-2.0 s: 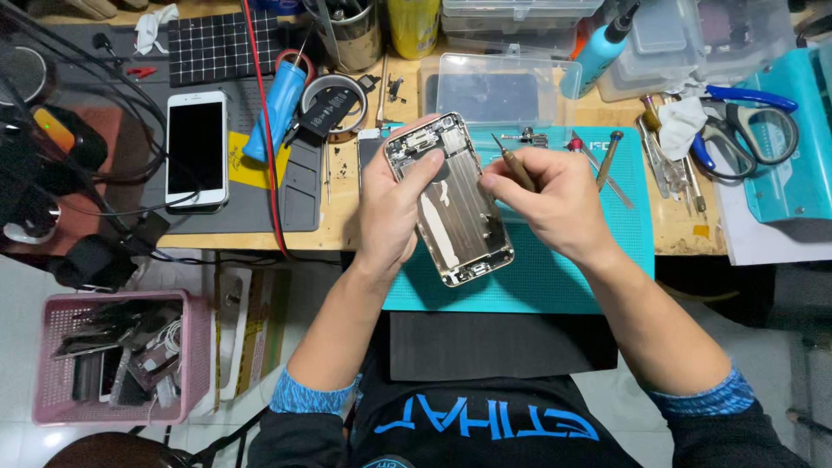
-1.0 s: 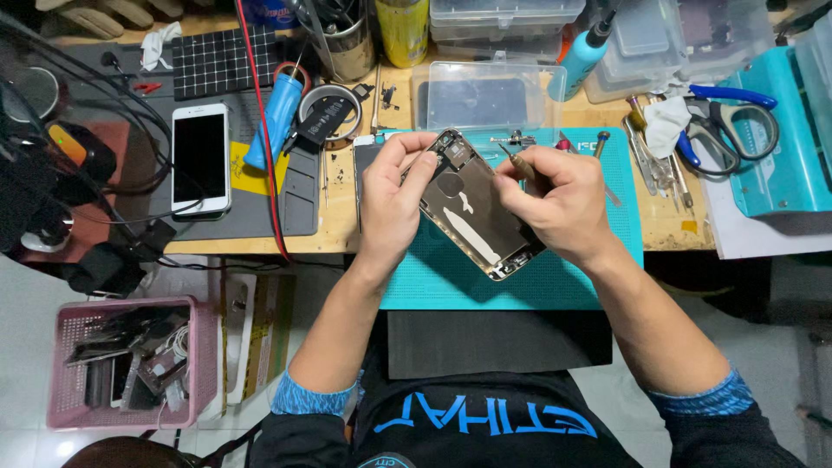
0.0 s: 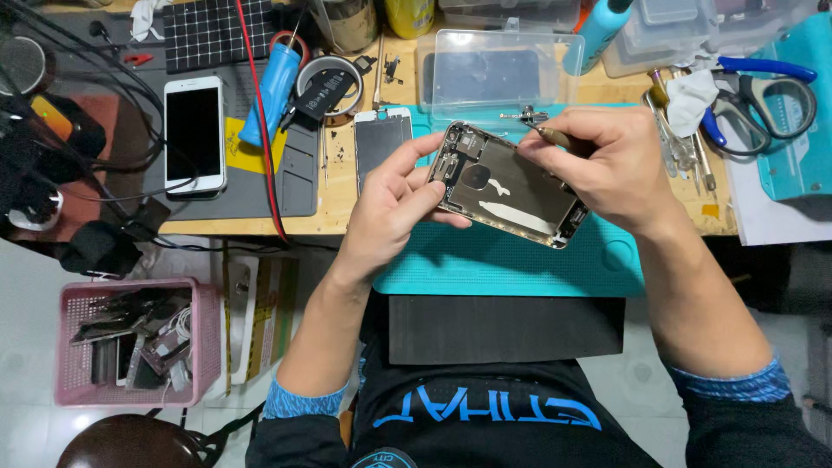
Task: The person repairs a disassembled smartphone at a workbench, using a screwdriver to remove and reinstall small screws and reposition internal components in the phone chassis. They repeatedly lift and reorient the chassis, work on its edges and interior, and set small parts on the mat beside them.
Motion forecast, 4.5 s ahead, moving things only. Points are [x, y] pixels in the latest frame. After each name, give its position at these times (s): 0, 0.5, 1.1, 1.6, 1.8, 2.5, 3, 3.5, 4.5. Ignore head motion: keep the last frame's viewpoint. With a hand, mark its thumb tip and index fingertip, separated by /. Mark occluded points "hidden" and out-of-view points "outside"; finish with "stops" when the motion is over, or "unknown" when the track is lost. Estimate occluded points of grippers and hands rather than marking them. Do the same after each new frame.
open phone chassis: [508, 186] [485, 176] [427, 180] [460, 187] [467, 189] [463, 183] stops
brass precision screwdriver: [556, 138] [566, 116] [548, 146] [548, 143] [513, 150] [513, 154] [494, 165] [494, 172] [486, 181]
phone logic board: [532, 118] [532, 118] [536, 146] [518, 121] [494, 126] [498, 135] [482, 146] stops
left hand: [440, 185]/[451, 133] [436, 165]/[431, 118] [384, 157]/[381, 122] [427, 164]/[419, 121] [436, 163]/[427, 120] [431, 156]/[438, 131] [429, 159]/[438, 143] [429, 163]/[426, 139] [428, 162]/[419, 123]
right hand: [537, 147]/[531, 139] [541, 121]/[538, 134] [525, 157]/[558, 161] [516, 147]/[538, 132] [492, 151]/[508, 129] [498, 161]/[514, 149] [480, 168]/[498, 155] [479, 174]/[495, 158] [475, 174]/[487, 147]

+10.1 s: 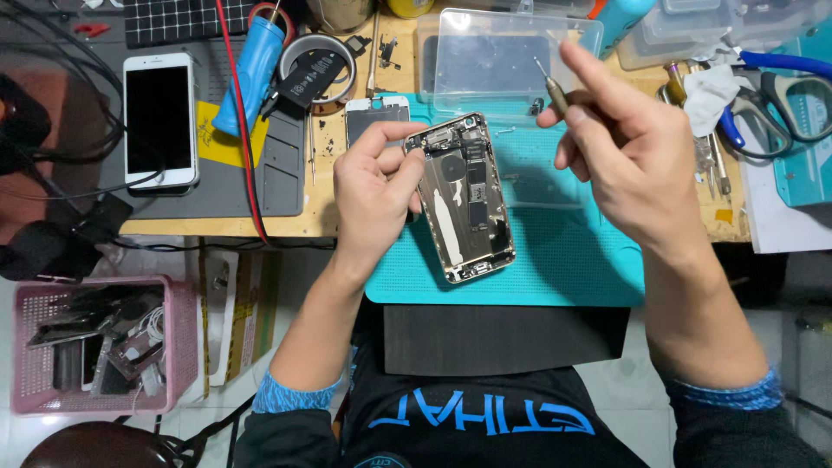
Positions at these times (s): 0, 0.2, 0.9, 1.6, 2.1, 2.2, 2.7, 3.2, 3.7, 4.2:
open phone chassis: [459, 198] [462, 205] [463, 213] [467, 216] [474, 218] stops
brass precision screwdriver: [559, 100] [566, 131] [533, 102] [515, 126] [515, 125] [516, 118] [503, 110] [508, 110] [492, 113] [498, 108]
phone logic board: [476, 182] [478, 189] [478, 197] [482, 201] [489, 204] stops
left hand: [421, 154]/[425, 134] [431, 150]/[438, 138] [434, 158]/[441, 145] [441, 158]/[446, 145] stops
right hand: [584, 120]/[572, 66] [578, 113]/[544, 92] [514, 116]/[516, 98] [503, 136]/[533, 77] [489, 140]/[520, 80] [490, 131]/[515, 79] [489, 127]/[493, 61] [489, 125]/[501, 60] [480, 135]/[494, 58] [488, 133]/[499, 52]

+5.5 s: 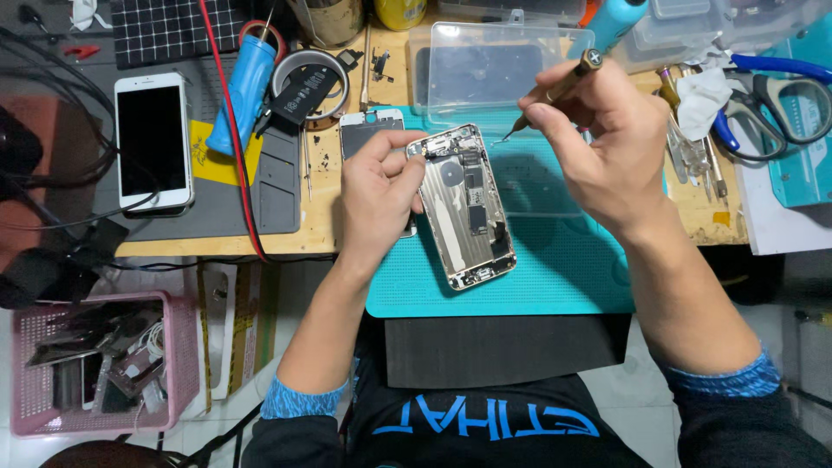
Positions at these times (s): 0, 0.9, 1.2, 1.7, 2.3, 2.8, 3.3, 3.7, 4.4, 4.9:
open phone chassis: [462, 207] [447, 171] [448, 164] [451, 164] [455, 169] stops
brass precision screwdriver: [555, 92] [472, 137] [471, 137] [473, 133] stops
phone logic board: [474, 189] [445, 136] [446, 130] [449, 127] stops
left hand: [421, 159]/[426, 141] [392, 142]/[386, 123] [396, 144]/[388, 124] [400, 145]/[400, 111] [403, 147]/[407, 113] [406, 145]/[408, 110] [406, 145]/[411, 111] [407, 147]/[410, 112] stops
right hand: [536, 103]/[544, 88] [450, 155]/[473, 141] [447, 155]/[476, 148] [454, 149]/[484, 141] [462, 144]/[487, 137] [459, 143]/[483, 133] [461, 143]/[485, 130] [459, 148]/[484, 134] [456, 143]/[471, 120] [457, 139]/[469, 124]

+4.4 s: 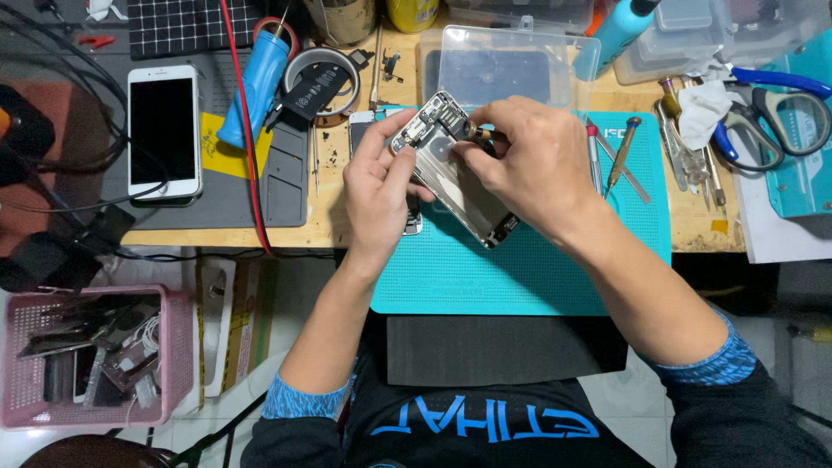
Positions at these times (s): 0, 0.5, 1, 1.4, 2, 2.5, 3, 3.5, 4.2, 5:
open phone chassis: [462, 169] [466, 171] [464, 165] [474, 166] [470, 185] [473, 187] [470, 184] [467, 178] [465, 169] [464, 167]
brass precision screwdriver: [482, 134] [482, 133] [530, 104] [533, 118] [526, 137] [520, 141] [509, 141] [496, 145] [487, 145] [483, 144]
phone logic board: [458, 126] [456, 125] [467, 138] [468, 139] [463, 163] [467, 165] [464, 160] [457, 151] [451, 143] [452, 142]
left hand: [411, 148]/[413, 111] [413, 152]/[415, 115] [403, 155]/[405, 112] [413, 177]/[419, 120] [438, 159]/[436, 161] [443, 163]/[437, 169] [441, 162]/[434, 164] [440, 163]/[431, 158] [431, 158]/[426, 151] [430, 158]/[424, 154]
right hand: [462, 145]/[477, 122] [463, 141]/[475, 127] [505, 107]/[504, 100] [504, 137]/[507, 143] [500, 160]/[491, 156] [495, 168]/[486, 161] [485, 182]/[487, 152] [480, 167]/[487, 142] [480, 159]/[484, 134] [482, 150]/[489, 136]

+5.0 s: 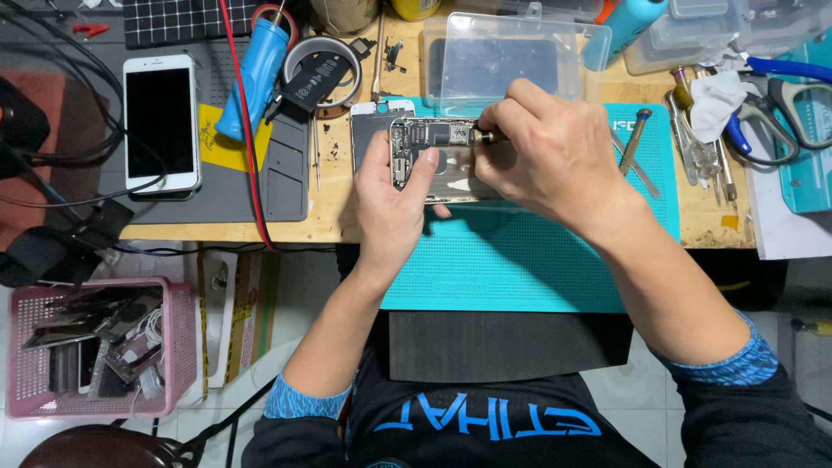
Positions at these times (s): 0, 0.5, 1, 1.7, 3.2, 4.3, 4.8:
open phone chassis: [468, 160] [468, 162] [466, 172] [465, 178] [450, 174] [474, 185] [480, 166]
brass precision screwdriver: [487, 137] [496, 135] [505, 136] [505, 135] [638, 117] [475, 94] [539, 74]
phone logic board: [455, 134] [456, 135] [456, 149] [460, 157] [443, 148] [465, 157] [481, 140]
left hand: [433, 151]/[427, 146] [434, 153]/[428, 138] [437, 154]/[435, 148] [446, 158]/[433, 154] [544, 192]/[540, 154] [401, 169]/[382, 135] [435, 171]/[404, 106]
right hand: [486, 143]/[493, 128] [471, 153]/[482, 116] [482, 155]/[477, 126] [488, 153]/[485, 133] [703, 79]/[632, 103] [477, 124]/[490, 71] [547, 71]/[553, 54]

